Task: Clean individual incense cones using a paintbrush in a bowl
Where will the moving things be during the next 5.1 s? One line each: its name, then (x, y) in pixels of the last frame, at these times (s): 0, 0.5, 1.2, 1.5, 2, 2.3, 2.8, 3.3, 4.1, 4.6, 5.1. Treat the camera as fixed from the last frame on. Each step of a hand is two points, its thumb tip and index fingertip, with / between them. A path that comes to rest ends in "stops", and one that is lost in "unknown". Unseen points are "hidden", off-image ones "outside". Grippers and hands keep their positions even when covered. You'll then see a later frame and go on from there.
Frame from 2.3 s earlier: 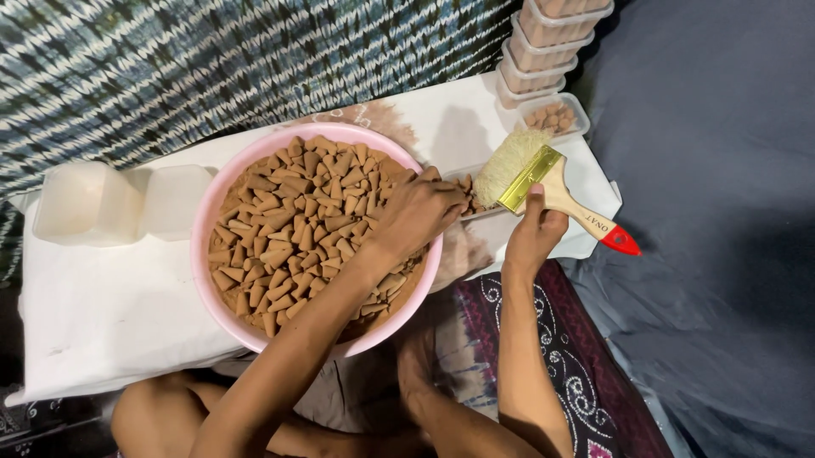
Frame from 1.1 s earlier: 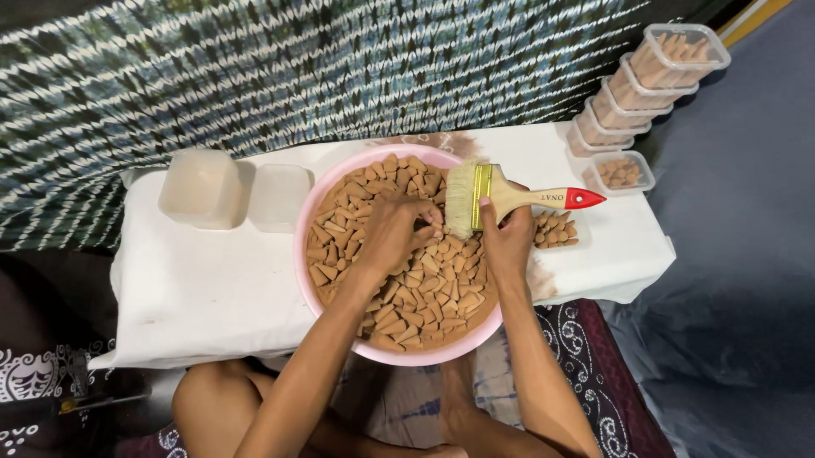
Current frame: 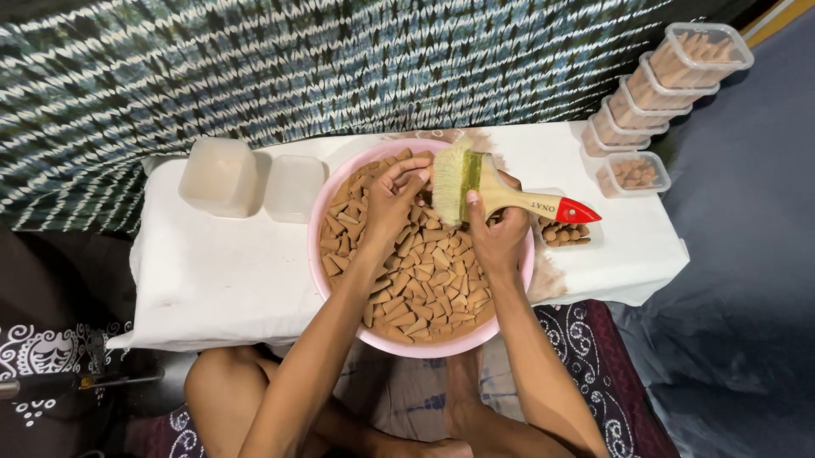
wide paintbrush with red-tipped wooden handle: (490, 191) (491, 192) (499, 187) (503, 185) (512, 183) (509, 185) stops
small brown incense cone: (428, 176) (428, 176) (435, 176) (436, 181) (443, 187) (440, 182) (438, 179) (443, 184) (435, 179) stops
left hand: (426, 176)/(427, 163) (429, 180)/(423, 163) (430, 183)/(430, 169) (430, 180)/(433, 165) (446, 191)/(440, 170) (443, 189)/(441, 170) (434, 185)/(437, 168) (447, 191)/(445, 170) (435, 184)/(436, 168) (442, 190)/(437, 169) (437, 183)/(436, 167)
right hand: (472, 194)/(485, 181) (470, 193)/(480, 184) (482, 197)/(492, 186) (496, 200)/(502, 195) (495, 195)/(499, 196) (498, 196)/(504, 202) (496, 196)/(501, 198) (499, 192)/(503, 195) (484, 204)/(493, 195) (501, 201)/(507, 197) (490, 194)/(499, 185)

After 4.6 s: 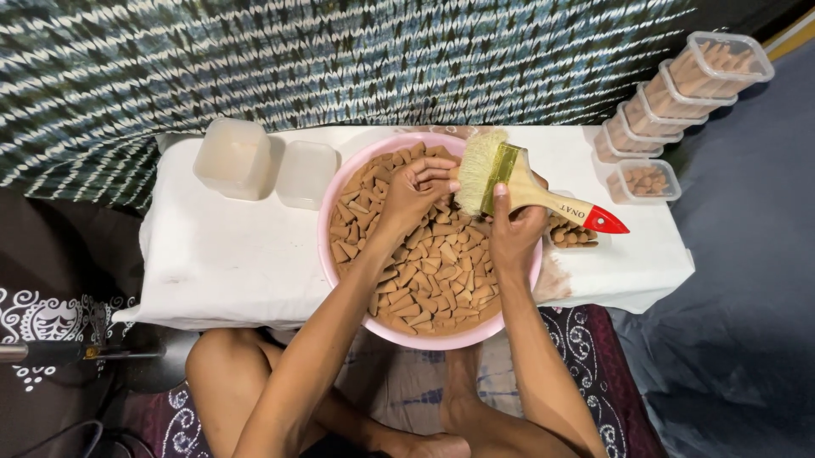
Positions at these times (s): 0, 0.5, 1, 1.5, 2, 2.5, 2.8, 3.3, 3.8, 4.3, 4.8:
left hand: (456, 184)/(452, 163) (451, 177)/(452, 160) (450, 175)/(454, 154) (461, 186)/(456, 166) (464, 186)/(459, 164) (458, 183)/(458, 166) (442, 168)/(441, 155) (449, 175)/(455, 171) (454, 178)/(460, 177) stops
right hand: (513, 199)/(519, 195) (504, 190)/(513, 182) (510, 192)/(516, 189) (511, 197)/(517, 191) (514, 203)/(521, 196) (518, 204)/(525, 198) (493, 189)/(503, 184) (507, 189)/(518, 181) (514, 196)/(518, 190) (511, 192)/(520, 187) (518, 197)/(526, 190)

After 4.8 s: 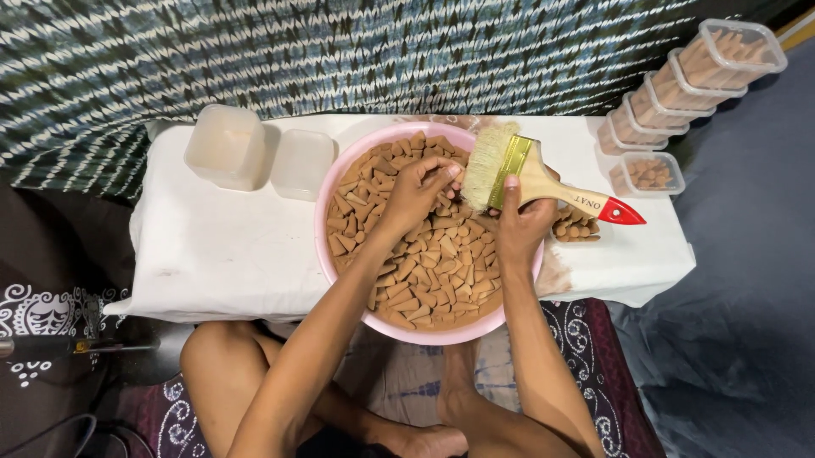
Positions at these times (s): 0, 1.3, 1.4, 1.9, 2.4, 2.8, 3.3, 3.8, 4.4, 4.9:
wide paintbrush with red-tipped wooden handle: (528, 177) (533, 176) (525, 177) (511, 178) (508, 179) (508, 180) (510, 178) (520, 179) (523, 177) (516, 179)
small brown incense cone: (460, 176) (460, 174) (457, 170) (449, 160) stops
left hand: (455, 170)/(461, 168) (464, 179)/(461, 159) (461, 178)/(455, 158) (446, 165)/(447, 148) (450, 164)/(448, 146) (452, 166)/(447, 150) (453, 169)/(445, 145) (455, 171)/(451, 152) (460, 174)/(456, 152) (450, 167)/(448, 148)
right hand: (519, 190)/(528, 182) (521, 187)/(530, 182) (511, 180)/(524, 170) (497, 179)/(508, 175) (496, 182)/(502, 184) (495, 185)/(504, 181) (500, 183)/(510, 177) (501, 185)/(517, 173) (503, 185)/(519, 175) (498, 181)/(508, 177)

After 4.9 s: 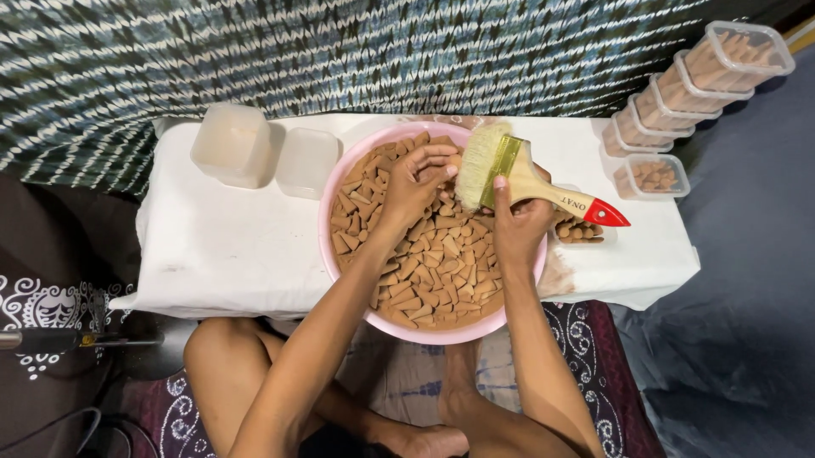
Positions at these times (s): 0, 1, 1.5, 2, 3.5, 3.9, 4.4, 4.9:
wide paintbrush with red-tipped wooden handle: (520, 179) (530, 179) (532, 177) (516, 179) (533, 178) (554, 177) (703, 209) (687, 221)
small brown incense cone: (455, 163) (458, 167) (460, 170) (451, 158) (462, 169) (476, 174) (577, 204) hidden
left hand: (453, 167)/(452, 148) (461, 174)/(460, 155) (460, 172)/(461, 149) (446, 161)/(446, 148) (464, 171)/(466, 157) (470, 174)/(475, 163) (572, 213)/(578, 204) (590, 221)/(596, 220)
right hand: (501, 182)/(512, 177) (512, 184)/(522, 180) (519, 180)/(531, 176) (500, 190)/(514, 175) (512, 189)/(525, 178) (534, 179)/(554, 172) (692, 203)/(703, 204) (679, 216)/(685, 209)

